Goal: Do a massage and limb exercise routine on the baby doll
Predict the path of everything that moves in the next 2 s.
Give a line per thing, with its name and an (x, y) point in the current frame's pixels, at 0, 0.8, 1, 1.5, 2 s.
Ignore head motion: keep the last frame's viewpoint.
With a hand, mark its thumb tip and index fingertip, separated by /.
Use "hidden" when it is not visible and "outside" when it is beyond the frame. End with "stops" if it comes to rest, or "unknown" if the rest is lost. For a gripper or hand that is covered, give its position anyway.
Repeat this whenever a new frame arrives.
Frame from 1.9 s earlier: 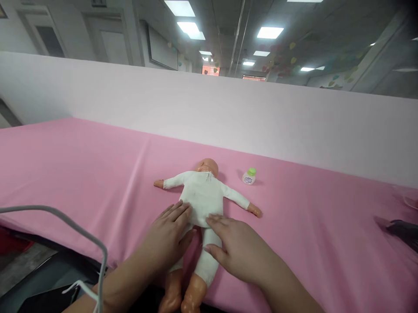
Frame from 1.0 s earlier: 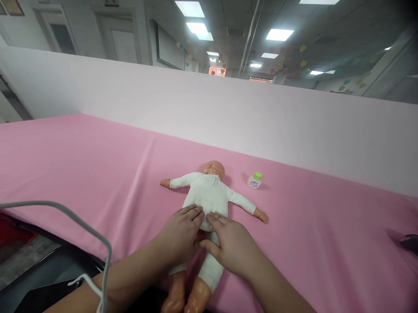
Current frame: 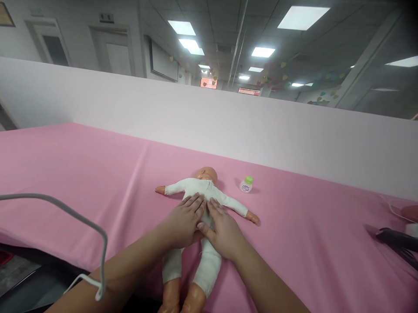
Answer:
left hand: (205, 232)/(207, 205) (206, 219)/(207, 199) (206, 211)/(206, 192) (206, 203)/(208, 188) (209, 201)/(212, 185)
right hand: (197, 225)/(207, 203) (199, 211)/(205, 196) (202, 204)/(208, 192) (204, 199)/(208, 189) (205, 187)/(205, 181)

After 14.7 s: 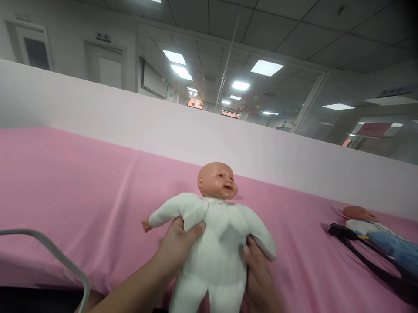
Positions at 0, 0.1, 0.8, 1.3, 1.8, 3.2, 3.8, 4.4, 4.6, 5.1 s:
baby doll in white outfit: (216, 248) (213, 240) (202, 217) (202, 220) (199, 219) stops
left hand: (203, 223)/(200, 215) (204, 215)/(202, 209) (199, 203)/(193, 206) (192, 205)/(183, 214) (192, 206)/(182, 214) (205, 178)/(202, 178) (199, 179)/(199, 177) (204, 182)/(200, 179) (204, 179)/(201, 179) (201, 180)/(200, 179)
right hand: (243, 244)/(237, 228) (237, 235)/(234, 217) (212, 211)/(212, 207) (215, 218)/(224, 230) (213, 218)/(220, 230) (206, 178)/(204, 177) (208, 181)/(207, 178) stops

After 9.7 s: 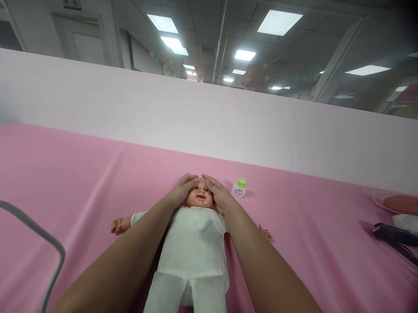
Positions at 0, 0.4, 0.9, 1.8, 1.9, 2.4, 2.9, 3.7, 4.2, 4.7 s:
left hand: (199, 181)/(197, 179) (195, 184)/(195, 179) (197, 180)/(196, 177) (200, 200)/(194, 175) (202, 205)/(194, 175) (199, 203)/(194, 175) (194, 194)/(194, 177) (198, 201)/(196, 178) (195, 194)/(197, 178) (201, 202)/(190, 176)
right hand: (205, 181)/(203, 175) (208, 190)/(205, 177) (207, 184)/(206, 177) (198, 203)/(210, 177) (197, 204)/(210, 177) (202, 202)/(209, 178) (208, 194)/(209, 179) (205, 202)/(209, 179) (212, 192)/(209, 181) (200, 202)/(208, 178)

